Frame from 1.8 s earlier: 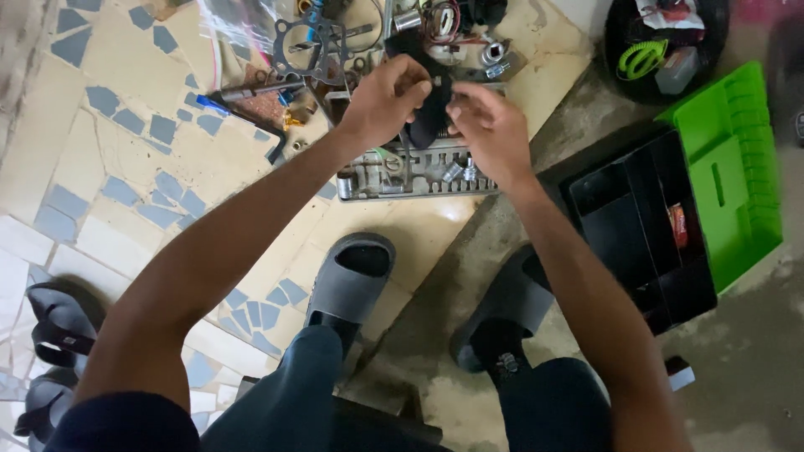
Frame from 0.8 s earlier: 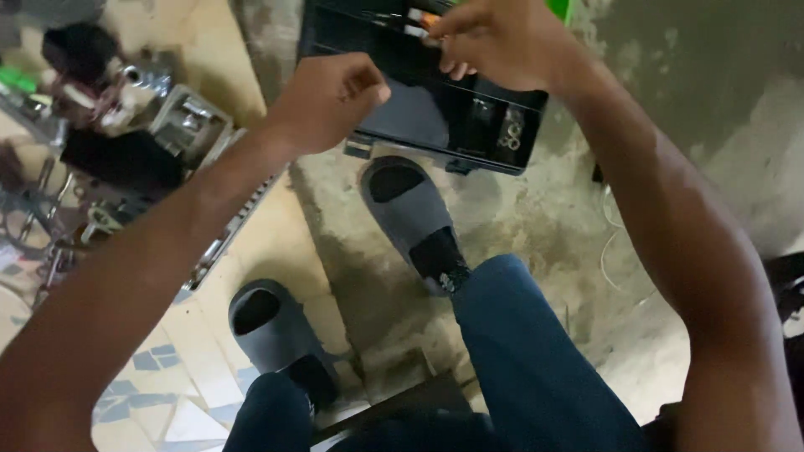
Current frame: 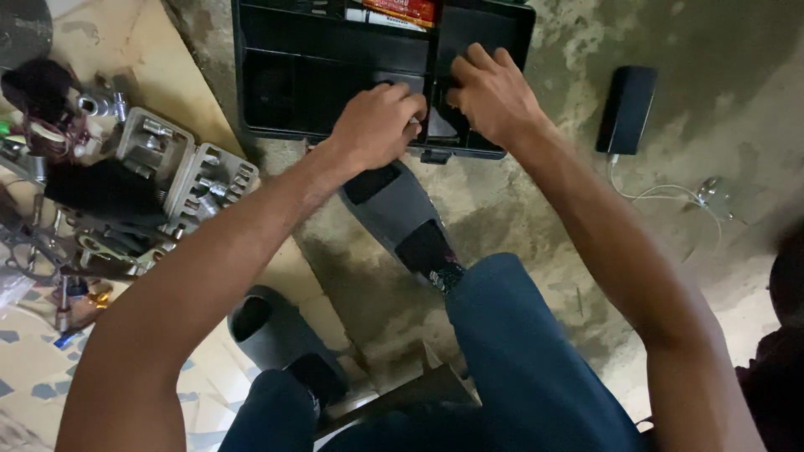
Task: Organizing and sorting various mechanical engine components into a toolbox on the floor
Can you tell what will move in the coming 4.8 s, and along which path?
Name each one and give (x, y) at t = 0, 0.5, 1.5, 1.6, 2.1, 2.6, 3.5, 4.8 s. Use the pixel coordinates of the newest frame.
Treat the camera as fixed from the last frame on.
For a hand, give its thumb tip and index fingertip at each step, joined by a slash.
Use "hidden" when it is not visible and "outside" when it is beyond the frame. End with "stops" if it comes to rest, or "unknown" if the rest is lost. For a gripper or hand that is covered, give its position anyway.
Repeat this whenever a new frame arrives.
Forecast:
left hand: (422, 123)/(428, 105) (423, 123)/(424, 112) (414, 125)/(414, 109) (410, 125)/(412, 104) (389, 128)/(382, 119) (277, 143)/(281, 132) (118, 204)/(121, 209) (51, 234)/(11, 211)
right hand: (456, 101)/(451, 98) (467, 94)/(467, 86) (466, 104)/(470, 88) (454, 105)/(465, 89) (457, 97)/(462, 88) (301, 111)/(299, 86) (103, 171)/(107, 164) (49, 204)/(16, 206)

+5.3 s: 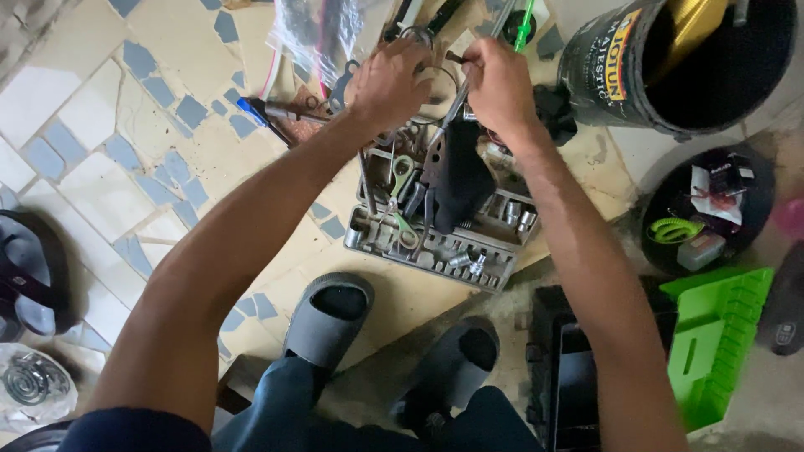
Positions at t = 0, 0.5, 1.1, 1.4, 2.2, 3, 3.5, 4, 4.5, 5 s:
black cloth rag: (461, 173) (462, 171) (527, 176) (711, 409) outside outside (261, 426) (312, 437) outside outside
small dark metal pin: (455, 56) (464, 106) (512, 160) outside hidden hidden hidden hidden hidden outside
left hand: (424, 79)/(429, 62) (461, 103)/(458, 97) (498, 159)/(508, 152) (705, 439)/outside (265, 413)/outside (249, 423)/(245, 445) (214, 420)/(247, 394) outside outside outside
right hand: (465, 61)/(466, 60) (460, 162)/(478, 150) (543, 194)/(545, 180) (744, 435)/outside outside outside outside/(236, 424) (281, 447)/(272, 446) outside outside

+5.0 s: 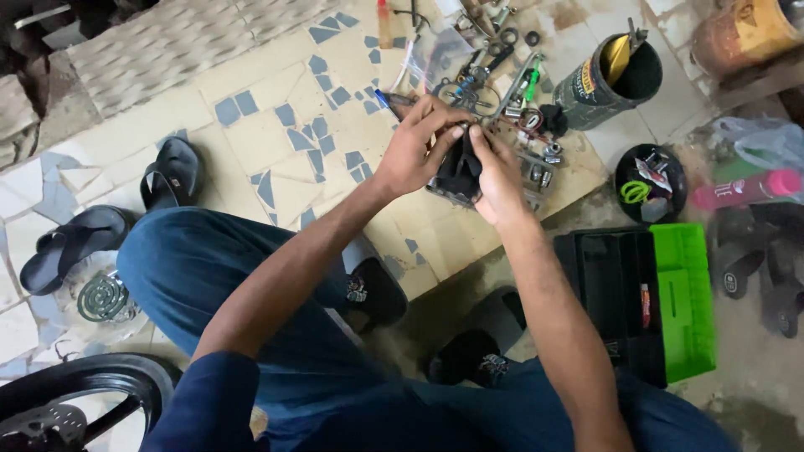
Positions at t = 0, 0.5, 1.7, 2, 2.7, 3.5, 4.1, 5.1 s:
black cloth rag: (460, 166) (455, 143) (428, 128) (417, 125) (407, 129) (414, 131) (417, 130) (416, 139)
small dark metal pin: (466, 126) (438, 100) hidden hidden (383, 110) (398, 107) (405, 108) hidden
left hand: (460, 128)/(473, 113) (427, 92)/(441, 86) (412, 117)/(408, 114) (404, 98)/(420, 114) (385, 108)/(385, 107) (389, 105)/(394, 128) (401, 115)/(404, 135) (402, 114)/(405, 143)
right hand: (474, 129)/(462, 135) (445, 114)/(445, 120) (427, 101)/(425, 105) (409, 104)/(414, 104) (396, 96)/(404, 99) (409, 104)/(408, 101) (417, 94)/(419, 87) (403, 113)/(405, 123)

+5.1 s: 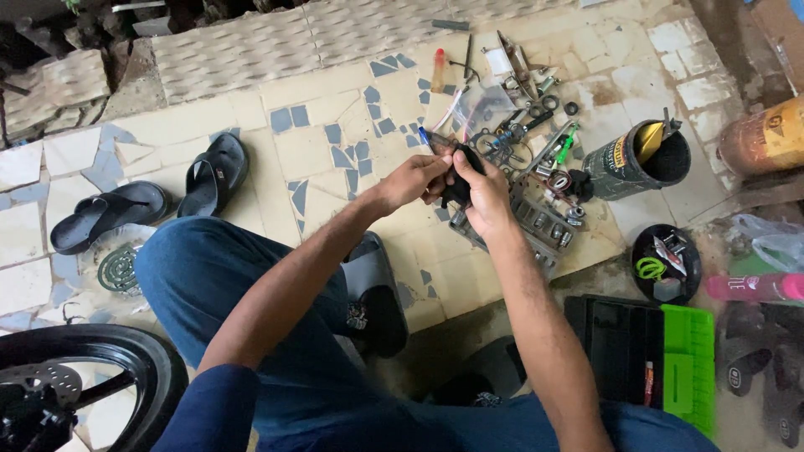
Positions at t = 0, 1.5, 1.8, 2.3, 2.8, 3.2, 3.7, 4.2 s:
black cloth rag: (460, 180) (461, 195) (460, 187) (464, 199) (469, 179) (470, 186) stops
left hand: (452, 155)/(449, 181) (455, 162)/(455, 155) (450, 158)/(454, 152) (459, 164)/(459, 154) (456, 164)/(445, 168) (455, 172)/(450, 161) (467, 165)/(459, 175) (465, 170)/(453, 173)
right hand: (454, 154)/(452, 163) (460, 153)/(446, 170) (458, 150)/(454, 151) (460, 154)/(452, 171) (460, 151)/(452, 165) (472, 148)/(463, 161) stops

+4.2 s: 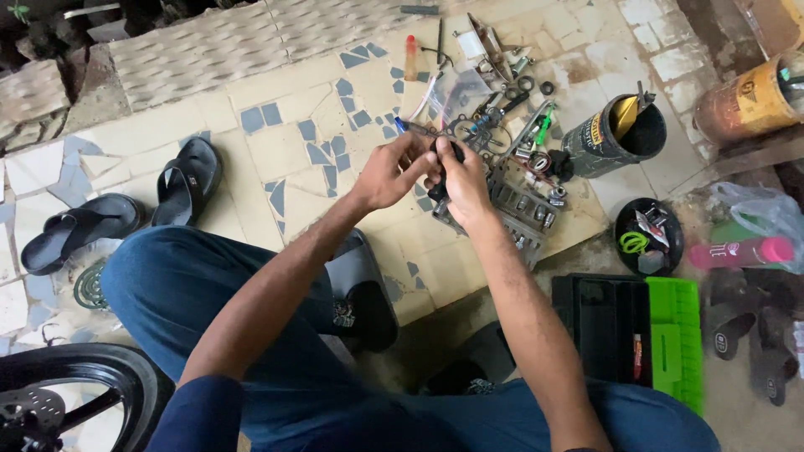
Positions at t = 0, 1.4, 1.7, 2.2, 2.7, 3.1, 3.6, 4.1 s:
black cloth rag: (443, 173) (436, 172) (437, 176) (432, 175) (433, 179) (444, 176) (487, 174) (516, 197)
small dark metal pin: hidden (416, 155) hidden hidden hidden (437, 155) (464, 162) (498, 169)
left hand: (440, 157)/(428, 161) (416, 162)/(419, 150) (420, 165)/(423, 157) (418, 165)/(421, 159) (422, 163)/(420, 159) (430, 159)/(432, 158) (461, 154)/(457, 158) (494, 171)/(494, 172)
right hand: (441, 138)/(436, 149) (420, 151)/(423, 141) (425, 155)/(428, 148) (418, 158)/(424, 150) (424, 159)/(429, 155) (438, 149)/(440, 149) (475, 163)/(473, 155) (521, 185)/(526, 181)

